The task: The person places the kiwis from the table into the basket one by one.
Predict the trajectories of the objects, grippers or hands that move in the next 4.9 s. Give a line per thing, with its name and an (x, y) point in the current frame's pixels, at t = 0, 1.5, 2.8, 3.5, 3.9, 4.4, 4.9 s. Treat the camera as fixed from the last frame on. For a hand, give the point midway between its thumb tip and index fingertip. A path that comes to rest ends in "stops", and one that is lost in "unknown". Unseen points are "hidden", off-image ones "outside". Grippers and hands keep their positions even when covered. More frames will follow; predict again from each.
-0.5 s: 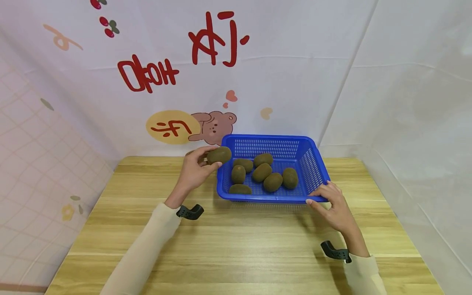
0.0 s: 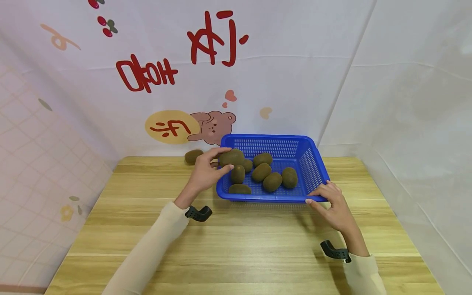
brown kiwi: (232, 158) (266, 190) stops
left hand: (232, 158) (250, 163) (208, 144) (196, 149) (197, 153) stops

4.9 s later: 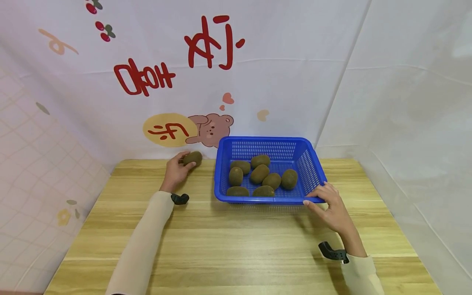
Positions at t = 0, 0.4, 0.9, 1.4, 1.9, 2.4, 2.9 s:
brown kiwi: (192, 159) (193, 157) (196, 151) (203, 151) (218, 149) (232, 154) (243, 161)
left hand: (191, 157) (192, 155) (196, 151) (202, 150) (217, 150) (233, 154) (244, 160)

